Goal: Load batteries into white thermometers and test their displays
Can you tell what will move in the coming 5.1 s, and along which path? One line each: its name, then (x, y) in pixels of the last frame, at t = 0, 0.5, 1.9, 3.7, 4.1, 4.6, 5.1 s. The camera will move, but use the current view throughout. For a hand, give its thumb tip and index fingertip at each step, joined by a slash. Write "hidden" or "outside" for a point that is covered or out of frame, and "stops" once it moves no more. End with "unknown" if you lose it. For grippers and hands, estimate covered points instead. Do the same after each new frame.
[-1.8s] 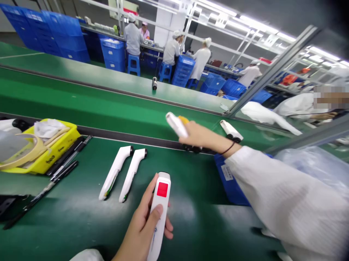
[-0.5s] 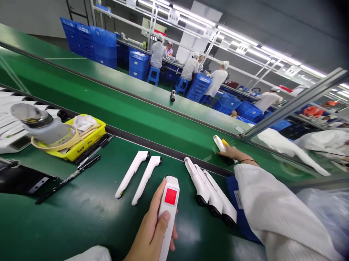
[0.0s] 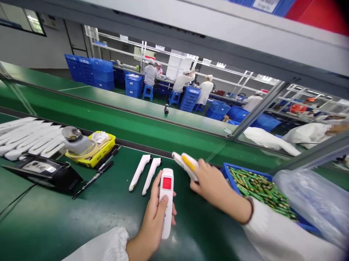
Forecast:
white thermometer with red display: (166, 202) (105, 225) (95, 154) outside outside outside hidden
white thermometer: (184, 165) hidden (178, 194) stops
white thermometer: (191, 162) hidden (193, 202) stops
left hand: (165, 191)/(159, 175) (124, 226)/(110, 188) (101, 159)/(94, 151) unknown
right hand: (192, 177)/(189, 165) (163, 186)/(163, 181) (107, 149)/(108, 151) (291, 248)/(255, 258) outside outside unknown

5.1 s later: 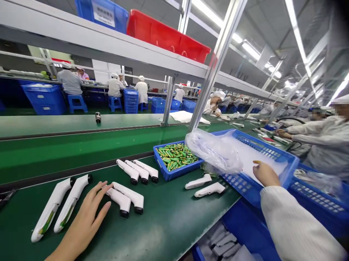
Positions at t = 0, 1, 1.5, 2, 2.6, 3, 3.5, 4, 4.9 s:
white thermometer: (119, 199) (130, 211) (132, 227) (100, 212) (96, 205) (90, 198) (86, 198) (92, 197) (85, 189)
white thermometer: (131, 196) (143, 210) (149, 214) stops
white thermometer: (129, 171) (152, 193) (149, 192) stops
white thermometer: (139, 170) (161, 191) stops
white thermometer: (147, 170) (178, 194) (172, 192) stops
pair of green batteries: hidden hidden hidden hidden (113, 209) (107, 206) (105, 204) (106, 210) hidden
left hand: (108, 200)/(113, 184) (138, 234)/(146, 203) (128, 223)/(133, 217) (97, 197)/(106, 198) (99, 201)/(98, 192) (91, 196)/(90, 189) (92, 199)/(88, 190) (95, 202)/(94, 188) (92, 200)/(92, 178)

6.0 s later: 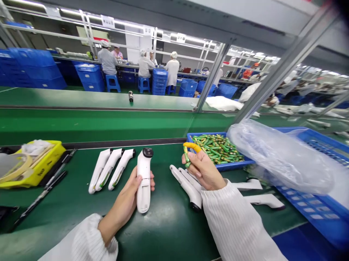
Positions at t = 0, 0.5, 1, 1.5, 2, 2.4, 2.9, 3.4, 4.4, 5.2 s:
white thermometer: (143, 181) (145, 178) (137, 172) (138, 174) (139, 175) (143, 177) (137, 170) (129, 170) stops
white thermometer: (187, 186) (187, 186) (187, 186) (187, 186) (187, 186) (187, 186) (187, 186) (187, 186) (151, 180) (152, 179)
pair of green batteries: (187, 157) (159, 189) (153, 183) (155, 188) (153, 187) (148, 193) (138, 185) (127, 178) stops
pair of green batteries: hidden hidden hidden hidden hidden hidden hidden hidden (193, 154) (169, 190)
left hand: (143, 173)/(150, 172) (150, 180)/(141, 164) (140, 173)/(133, 160) (144, 180)/(133, 164) (144, 179)/(135, 164) (141, 173)/(144, 161) (141, 174)/(136, 157) (154, 182)/(165, 168) (148, 170)/(155, 172) (153, 176)/(143, 161)
right hand: (188, 152)/(186, 152) (155, 191)/(154, 190) (169, 172)/(161, 175) (158, 190)/(157, 189) (152, 191)/(155, 188) (148, 196)/(152, 191) (204, 150)/(209, 146) (205, 152)/(204, 152) (198, 156)/(194, 155) (161, 189)/(160, 191)

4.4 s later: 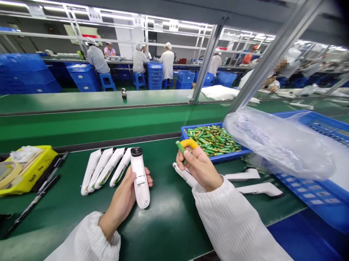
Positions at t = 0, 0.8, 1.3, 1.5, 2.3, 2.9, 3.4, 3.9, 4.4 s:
white thermometer: (140, 178) (143, 176) (139, 172) (138, 172) (140, 173) (142, 174) (135, 163) stops
white thermometer: (185, 175) (185, 175) (185, 175) (185, 175) (185, 175) (185, 175) (185, 175) (185, 175) (159, 182)
pair of green batteries: (181, 148) (159, 187) (150, 182) (150, 181) (149, 187) (142, 190) (138, 181) (135, 173) (135, 173)
pair of green batteries: hidden hidden hidden hidden hidden hidden hidden (194, 144) (214, 134)
left hand: (137, 168)/(146, 169) (141, 174)/(133, 159) (138, 171)/(131, 159) (137, 170)/(128, 158) (138, 176)/(133, 158) (141, 170)/(141, 158) (137, 170)/(137, 155) (189, 191)/(201, 183) (163, 188)/(160, 182)
right hand: (185, 149)/(184, 149) (151, 187)/(151, 188) (161, 172)/(159, 173) (160, 172)/(160, 169) (143, 200)/(151, 187) (148, 187)/(155, 184) (197, 148)/(197, 144) (195, 146)/(193, 143) (213, 132)/(208, 128)

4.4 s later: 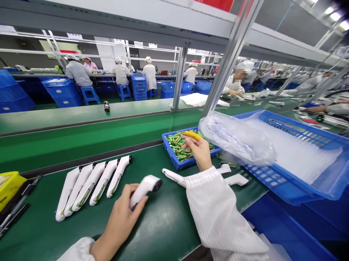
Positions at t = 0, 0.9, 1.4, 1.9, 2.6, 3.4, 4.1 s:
white thermometer: (142, 191) (129, 188) (123, 187) (126, 189) (115, 184) (116, 185) (125, 186)
pair of green batteries: (188, 138) (183, 144) (134, 195) (141, 189) (127, 191) (128, 197) (121, 203)
left hand: (145, 196)/(142, 190) (127, 187)/(122, 170) (124, 189)/(115, 172) (125, 190)/(116, 171) (113, 182)/(105, 167) (118, 188)/(111, 171) (123, 186)/(122, 169)
right hand: (186, 137)/(183, 134) (179, 144)/(179, 141) (132, 196)/(129, 197) (134, 191)/(134, 189) (136, 189)/(125, 185) (122, 206)/(133, 193) (175, 149)/(174, 145)

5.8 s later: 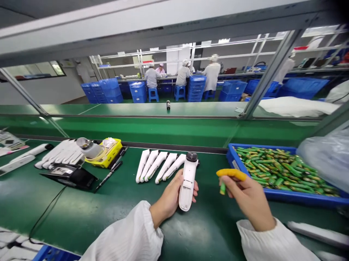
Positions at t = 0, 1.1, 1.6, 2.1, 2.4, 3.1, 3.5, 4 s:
white thermometer: (188, 182) hidden hidden (180, 175) (186, 176) (192, 182) (202, 183) (205, 176)
pair of green batteries: (223, 188) hidden hidden (198, 189) (198, 191) (194, 199) (197, 191) (201, 183)

